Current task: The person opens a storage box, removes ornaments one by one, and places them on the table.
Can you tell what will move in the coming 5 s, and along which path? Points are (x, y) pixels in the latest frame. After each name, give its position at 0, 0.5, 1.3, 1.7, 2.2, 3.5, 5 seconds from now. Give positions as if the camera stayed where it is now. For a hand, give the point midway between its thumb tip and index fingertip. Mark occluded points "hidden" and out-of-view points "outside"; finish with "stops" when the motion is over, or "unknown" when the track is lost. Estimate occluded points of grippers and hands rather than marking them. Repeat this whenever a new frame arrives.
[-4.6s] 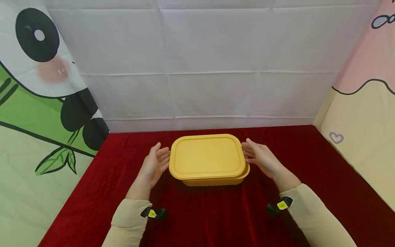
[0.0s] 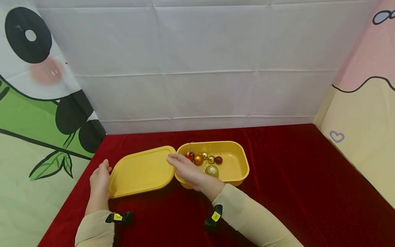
left hand: (101, 162) (96, 164) (128, 158) (144, 156) (160, 156) (173, 157) (174, 157)
right hand: (163, 156) (155, 163) (167, 162) (178, 161) (190, 157) (206, 161) (205, 170)

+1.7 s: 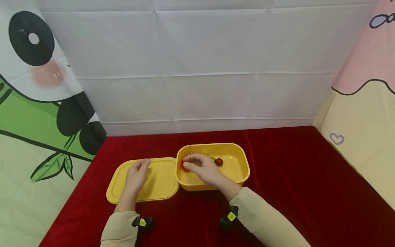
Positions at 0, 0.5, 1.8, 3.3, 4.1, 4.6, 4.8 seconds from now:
large gold glitter ball ornament: (212, 174) (212, 174) (212, 174) (211, 172) (211, 167) (218, 161) (221, 159)
left hand: (144, 158) (161, 157) (174, 159) stops
right hand: (179, 162) (191, 159) (206, 163) (205, 172) (207, 166) (213, 161) (216, 159)

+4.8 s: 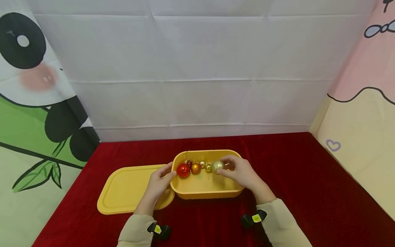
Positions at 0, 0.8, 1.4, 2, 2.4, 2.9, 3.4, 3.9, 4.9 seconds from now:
large gold glitter ball ornament: (218, 167) (232, 158) (241, 155) (258, 160) (262, 162) (265, 166) stops
right hand: (213, 166) (226, 157) (236, 154) (254, 158) (259, 160) (262, 163) (263, 164) (262, 165) (258, 158)

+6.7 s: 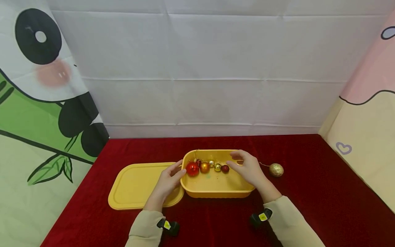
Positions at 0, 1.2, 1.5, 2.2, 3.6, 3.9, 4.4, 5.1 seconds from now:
small dark red ball ornament: (225, 169) (225, 169) (225, 171) (224, 171) (224, 163) (230, 162) (248, 164) (263, 161)
right hand: (222, 158) (217, 163) (216, 169) (218, 170) (217, 163) (224, 161) (243, 162) (258, 159)

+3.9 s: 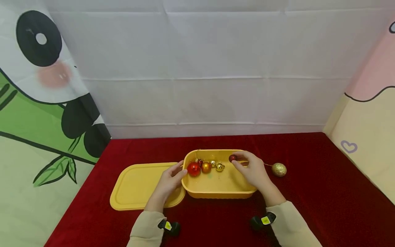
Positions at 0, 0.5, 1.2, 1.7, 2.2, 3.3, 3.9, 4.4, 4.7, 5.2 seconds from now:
small dark red ball ornament: (233, 158) (250, 159) (266, 156) (279, 153) (285, 154) (292, 159) (291, 165) (289, 169) stops
right hand: (226, 157) (245, 158) (260, 155) (273, 152) (280, 152) (286, 157) (285, 163) (284, 168) (284, 168) (284, 160)

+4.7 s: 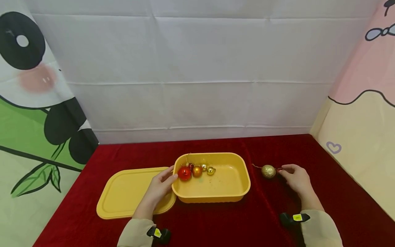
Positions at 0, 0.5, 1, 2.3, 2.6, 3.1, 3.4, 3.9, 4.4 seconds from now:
right hand: (274, 169) (275, 161) (273, 159) (261, 156) (252, 156) (237, 157) (229, 157) (215, 159) (205, 162)

